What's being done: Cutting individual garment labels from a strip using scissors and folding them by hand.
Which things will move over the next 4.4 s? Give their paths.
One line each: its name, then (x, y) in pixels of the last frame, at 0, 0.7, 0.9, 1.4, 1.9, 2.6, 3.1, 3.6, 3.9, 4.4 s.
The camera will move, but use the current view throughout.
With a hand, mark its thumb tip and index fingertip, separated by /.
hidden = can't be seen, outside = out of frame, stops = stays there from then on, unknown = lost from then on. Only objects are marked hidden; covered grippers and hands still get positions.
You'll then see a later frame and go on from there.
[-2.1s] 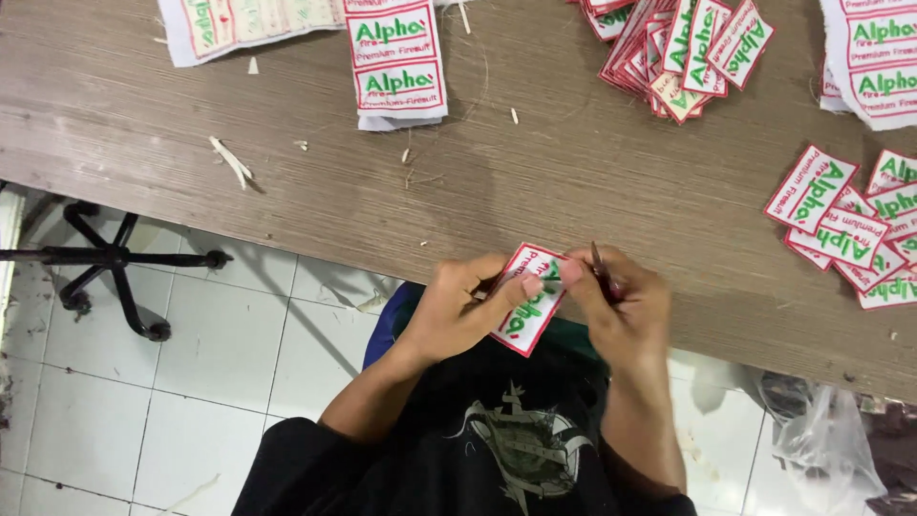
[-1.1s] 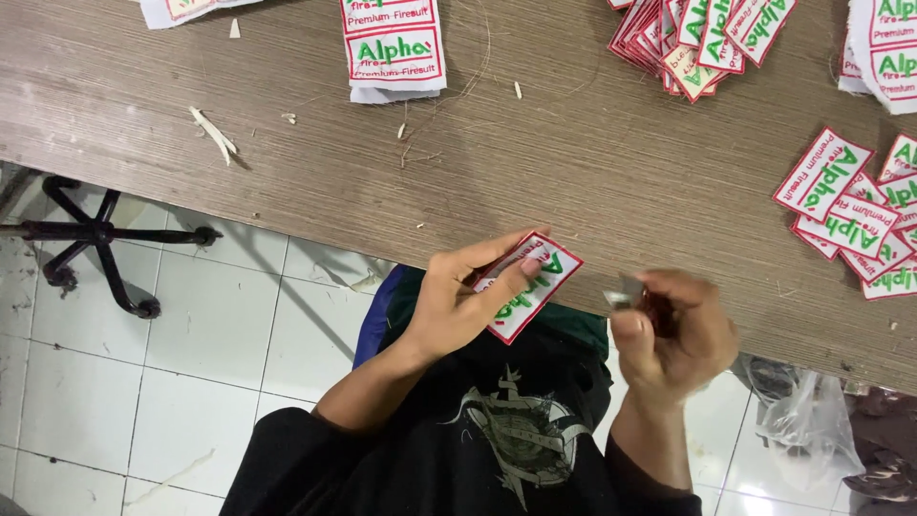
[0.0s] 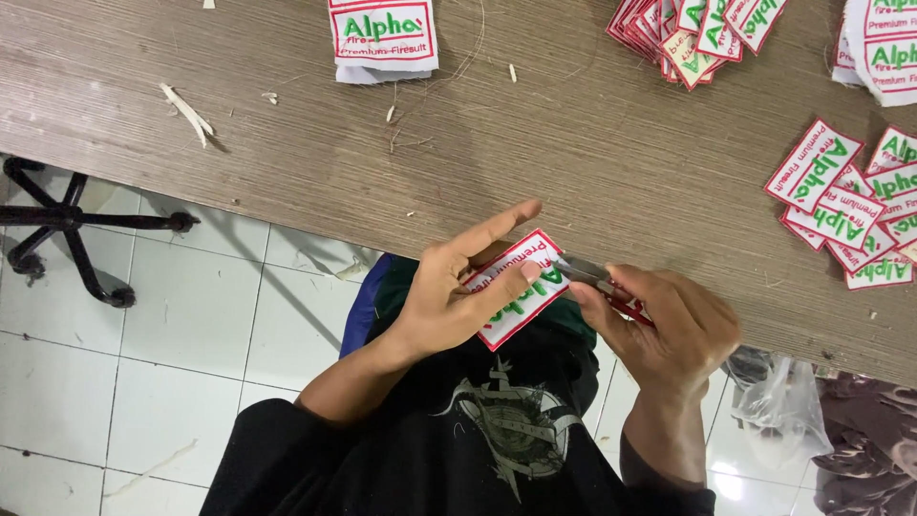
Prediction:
red-handled thread snips: (608, 288) (621, 292) (614, 294) (609, 295) (637, 272) (613, 293) (610, 286) (600, 274) (609, 289) (635, 293)
left hand: (533, 268)/(536, 200) (523, 267)/(516, 195) (523, 269)/(519, 194) (522, 276)/(519, 200) (543, 282)/(543, 200) (543, 274)/(551, 262) (535, 281)/(538, 247) (537, 286)/(548, 250) (538, 284)/(543, 235) (531, 283)/(538, 228)
right hand: (580, 275)/(612, 272) (585, 291)/(622, 273) (581, 286)/(621, 275) (585, 287)/(615, 275) (580, 305)/(606, 258) (602, 290)/(600, 296) (584, 293)/(612, 248) (581, 286)/(607, 249) (586, 300)/(611, 275) (591, 313)/(606, 268)

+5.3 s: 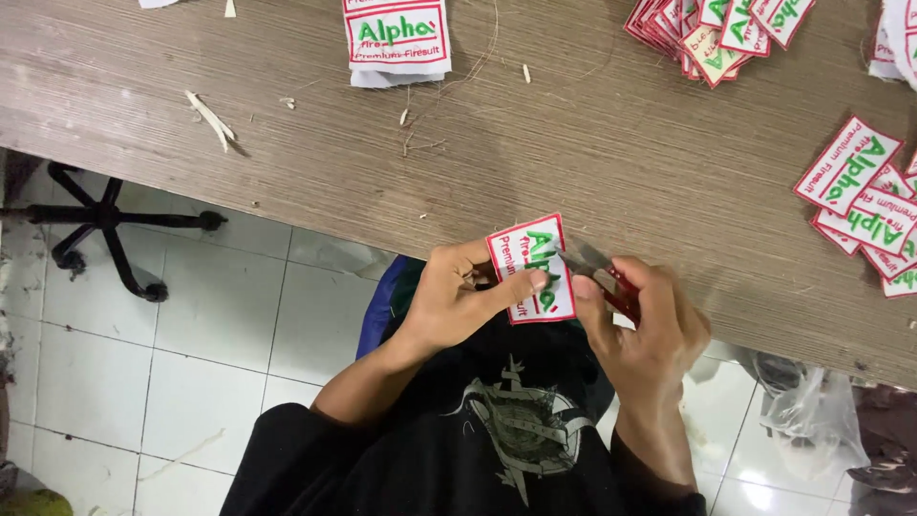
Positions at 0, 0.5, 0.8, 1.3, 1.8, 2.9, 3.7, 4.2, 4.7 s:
red-bordered Alpha label: (533, 269) (531, 264) (528, 271) (527, 277) (533, 285) (541, 283) (544, 281) (540, 280) (576, 283)
red-handled thread snips: (608, 280) (647, 308) (606, 292) (602, 291) (596, 290) (593, 287) (618, 279) (596, 307) (647, 269)
left hand: (541, 282)/(536, 271) (537, 273)/(531, 263) (529, 273)/(529, 273) (527, 277)/(522, 272) (530, 282)/(529, 278) (523, 280)/(523, 287) (534, 278)/(538, 278) (462, 169)/(490, 157) (554, 310)/(557, 278)
right hand: (582, 269)/(618, 262) (612, 307)/(645, 289) (572, 283)/(607, 275) (572, 286)/(601, 279) (582, 284)/(608, 289) (574, 280)/(593, 271) (600, 278)/(617, 269) (565, 296)/(573, 323) (614, 243)/(617, 253)

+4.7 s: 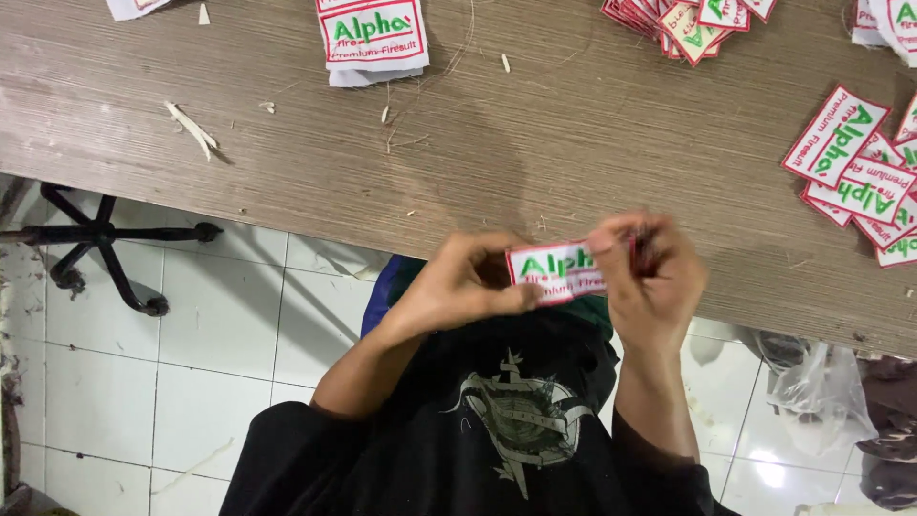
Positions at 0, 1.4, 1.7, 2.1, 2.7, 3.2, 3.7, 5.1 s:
red-bordered Alpha label: (565, 271) (549, 241) (554, 241) (564, 257) (552, 239) (520, 221) (509, 226) (509, 232)
red-handled thread snips: (635, 252) (600, 276) (629, 254) (669, 221) (624, 245) (625, 226) (596, 255) (602, 277)
left hand: (543, 299)/(545, 266) (531, 262)/(538, 233) (531, 265)/(538, 234) (537, 275)/(547, 248) (513, 235)/(508, 221) (518, 234)/(517, 213) (506, 235)/(501, 228) (519, 244)/(503, 199)
right hand: (601, 228)/(605, 238) (594, 243)/(572, 244) (528, 283)/(594, 218) (568, 225)/(624, 157) (556, 248)/(585, 233) (636, 242)/(602, 230) (570, 262)/(601, 250) (572, 266)/(604, 261)

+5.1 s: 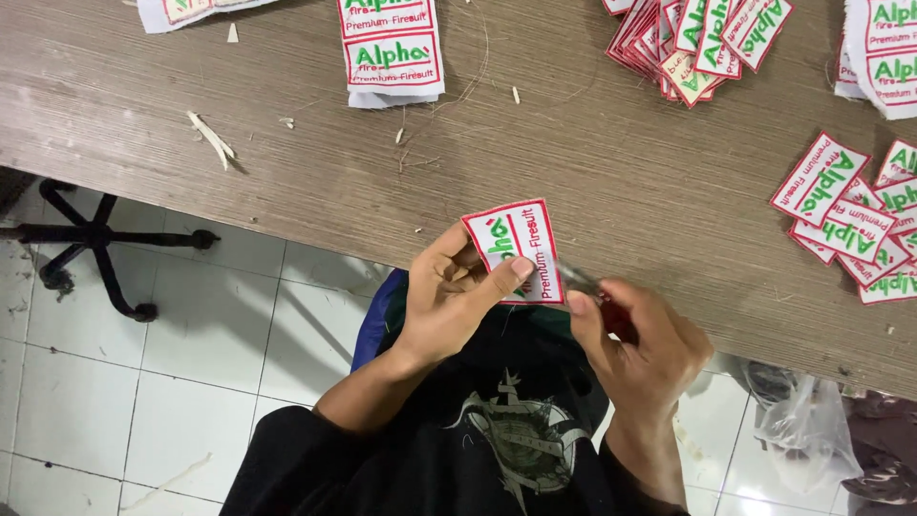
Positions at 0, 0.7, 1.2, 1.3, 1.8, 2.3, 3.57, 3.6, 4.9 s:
red-bordered Alpha label: (517, 254) (525, 258) (534, 255) (533, 257) (532, 259) (539, 260) stops
red-handled thread snips: (603, 301) (620, 320) (593, 309) (590, 308) (586, 303) (634, 261) (582, 296) (581, 296) (601, 310)
left hand: (526, 265)/(512, 222) (516, 267)/(530, 245) (525, 268)/(526, 231) (531, 269)/(519, 217) (527, 270)/(518, 225) (533, 275)/(529, 247) (534, 281)/(527, 244) stops
right hand: (575, 289)/(605, 286) (582, 311)/(621, 307) (562, 310)/(606, 299) (561, 299)/(604, 292) (566, 294)/(598, 295) (630, 270)/(601, 260) (562, 297)/(597, 290) (562, 297)/(595, 289) (579, 306)/(601, 304)

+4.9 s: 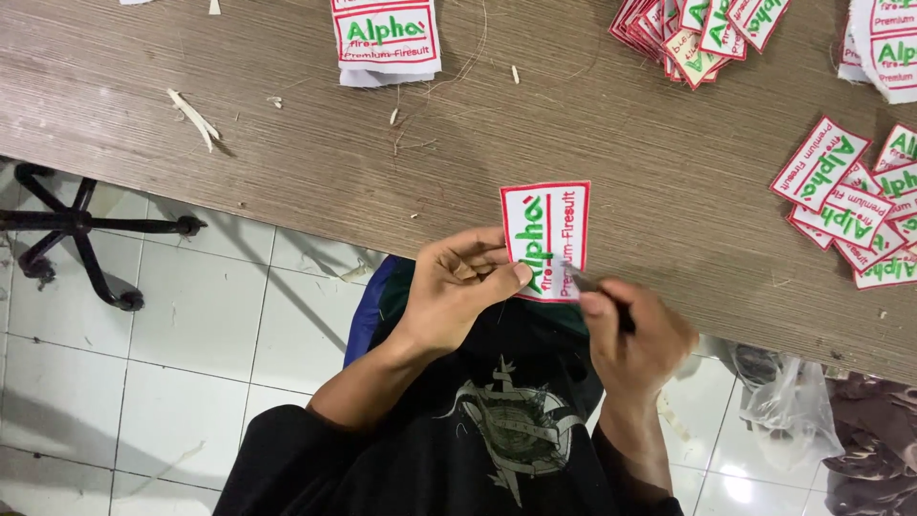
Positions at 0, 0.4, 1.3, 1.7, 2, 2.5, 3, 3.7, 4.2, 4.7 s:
red-bordered Alpha label: (546, 241) (554, 249) (542, 252) (544, 253) (541, 249) (537, 255) (533, 250) (575, 253) (575, 258) (583, 314)
red-handled thread snips: (602, 297) (612, 292) (607, 279) (606, 279) (602, 285) (604, 283) (597, 288) (669, 273) (672, 270) (697, 314)
left hand: (534, 273)/(528, 236) (553, 289)/(549, 248) (531, 266)/(539, 237) (536, 274)/(536, 248) (533, 271)/(531, 243) (540, 276)/(533, 256) (530, 270)/(521, 246) (503, 242)/(508, 218) (568, 296)/(559, 249) (558, 289)/(557, 295)
right hand: (580, 293)/(602, 291) (566, 278)/(566, 292) (581, 269)/(616, 262) (578, 269)/(613, 261) (574, 279)/(605, 265) (575, 274)/(611, 264) (564, 278)/(590, 272) (618, 249)/(629, 276) (622, 257)/(624, 280) (642, 316)/(653, 286)

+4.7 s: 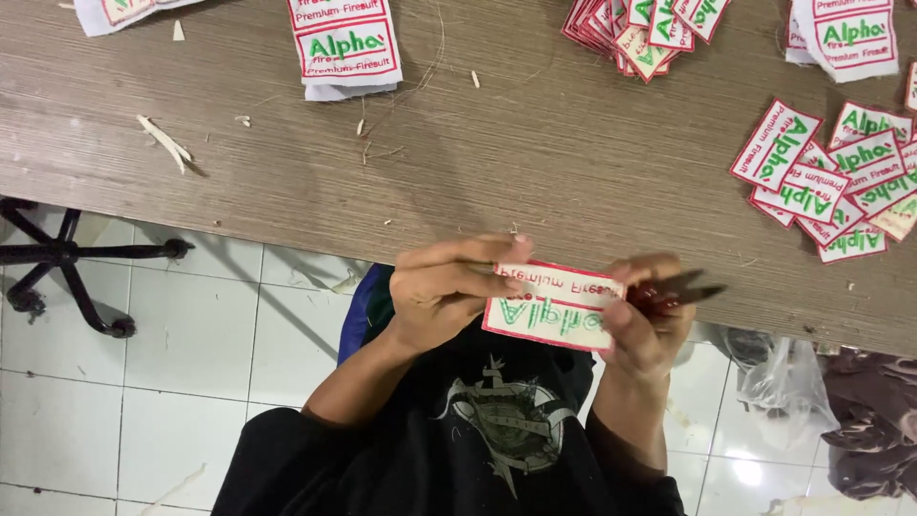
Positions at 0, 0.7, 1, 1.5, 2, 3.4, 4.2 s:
red-bordered Alpha label: (553, 305) (715, 185) hidden hidden hidden hidden hidden
red-handled thread snips: (665, 298) (778, 259) (748, 180) (767, 1) (644, 83) (644, 59) (645, 62)
red-bordered Alpha label: (702, 9) (702, 9) (702, 9) outside (583, 88) (574, 2) (571, 2)
left hand: (523, 282)/(521, 288) (469, 233)/(472, 218) (484, 223)/(483, 193) (544, 197)/(534, 115) (595, 70)/(590, 83) (586, 41)/(592, 50) (590, 48)/(593, 59)
right hand: (613, 304)/(622, 274) (771, 216)/(785, 216) (732, 161)/(758, 152) outside/(715, 22) (599, 92)/(603, 102) (628, 58)/(636, 59) (623, 49)/(654, 47)

